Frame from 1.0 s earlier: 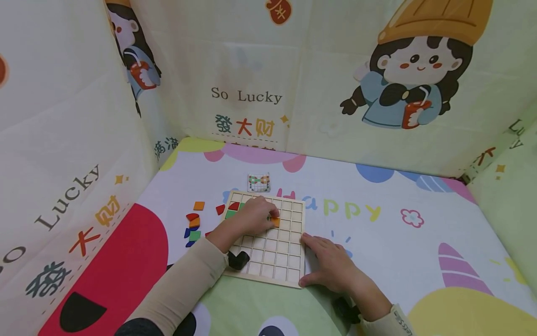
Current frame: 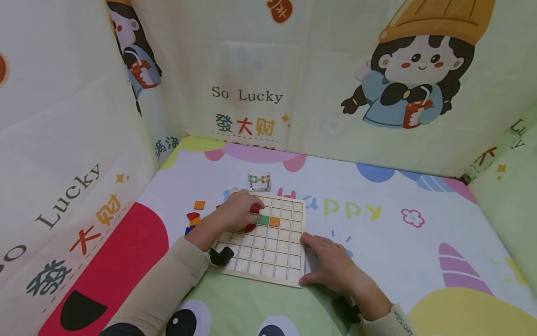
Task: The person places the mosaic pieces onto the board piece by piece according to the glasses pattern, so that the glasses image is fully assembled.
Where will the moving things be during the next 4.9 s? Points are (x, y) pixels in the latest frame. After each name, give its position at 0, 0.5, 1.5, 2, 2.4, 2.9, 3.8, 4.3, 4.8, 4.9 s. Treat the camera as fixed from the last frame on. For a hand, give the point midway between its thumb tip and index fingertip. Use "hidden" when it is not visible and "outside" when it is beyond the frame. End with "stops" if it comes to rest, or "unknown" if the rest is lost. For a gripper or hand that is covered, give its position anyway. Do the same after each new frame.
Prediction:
red quarter-circle tile: (219, 206) (219, 208) (220, 210) (219, 210) (218, 211) (218, 207) (259, 206) (272, 208) (276, 210) (276, 211)
left hand: (261, 217) (233, 210) (219, 210) (216, 212) (214, 212) (217, 211) (262, 211) (275, 212) (278, 214) (279, 214)

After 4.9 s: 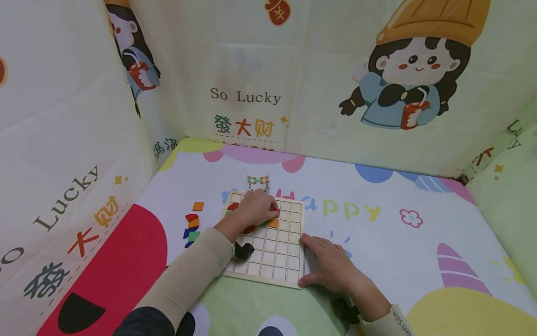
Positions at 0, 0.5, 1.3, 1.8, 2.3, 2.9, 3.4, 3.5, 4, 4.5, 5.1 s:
orange square tile: (198, 206) (198, 206) (198, 206) (198, 206) (198, 206) (198, 206) (199, 206) (200, 206) (211, 202) (231, 201) (259, 207)
left hand: (277, 215) (277, 214) (242, 199) (219, 202) (197, 208) (189, 208) (194, 207) (195, 207) (207, 204) (229, 202) (258, 210)

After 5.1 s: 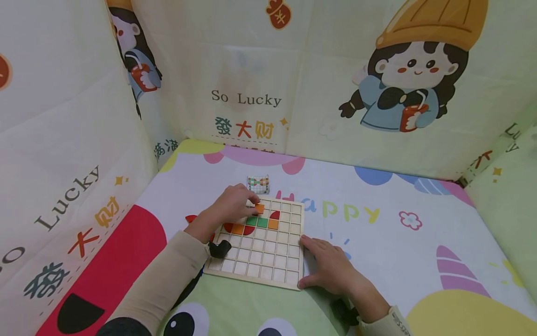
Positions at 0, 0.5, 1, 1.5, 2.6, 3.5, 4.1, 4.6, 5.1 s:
orange square tile: (259, 208) (279, 213) (285, 216) stops
red quarter-circle tile: (190, 218) (190, 218) (190, 218) (190, 218) (190, 218) (190, 218) (193, 217) (193, 215) (210, 209)
left hand: (258, 211) (279, 214) (285, 217) (285, 217) (246, 207) (198, 212) (192, 220) (193, 220) (212, 213)

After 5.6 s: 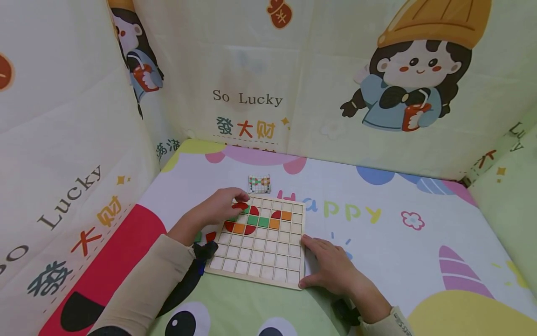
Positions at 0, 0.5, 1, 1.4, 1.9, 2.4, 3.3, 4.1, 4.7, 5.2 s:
red quarter-circle tile: (241, 206) (269, 209) (289, 213) (295, 216) stops
left hand: (244, 208) (272, 209) (291, 213) (297, 215) (299, 216) (297, 215) (246, 209) (209, 210) (194, 223) (191, 223)

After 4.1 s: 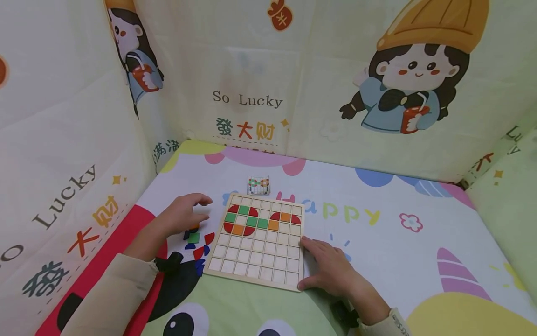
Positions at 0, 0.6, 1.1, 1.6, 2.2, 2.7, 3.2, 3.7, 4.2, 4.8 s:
orange square tile: hidden (194, 223) (194, 221) (196, 216) (236, 217) (269, 222) (286, 225) (293, 228) stops
left hand: (208, 211) (192, 224) (189, 224) (192, 220) (234, 219) (267, 223) (286, 226) (292, 228) stops

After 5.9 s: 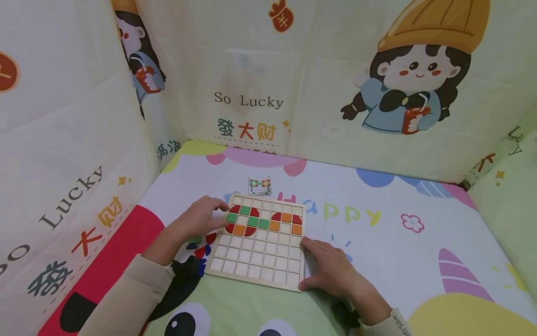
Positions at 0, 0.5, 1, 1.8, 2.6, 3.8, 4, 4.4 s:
red quarter-circle tile: (211, 239) (211, 239) (211, 239) (212, 234) (213, 229) (270, 234) (281, 238) (291, 240)
left hand: (226, 220) (212, 233) (210, 236) (209, 239) (209, 233) (269, 238) (280, 241) (291, 244)

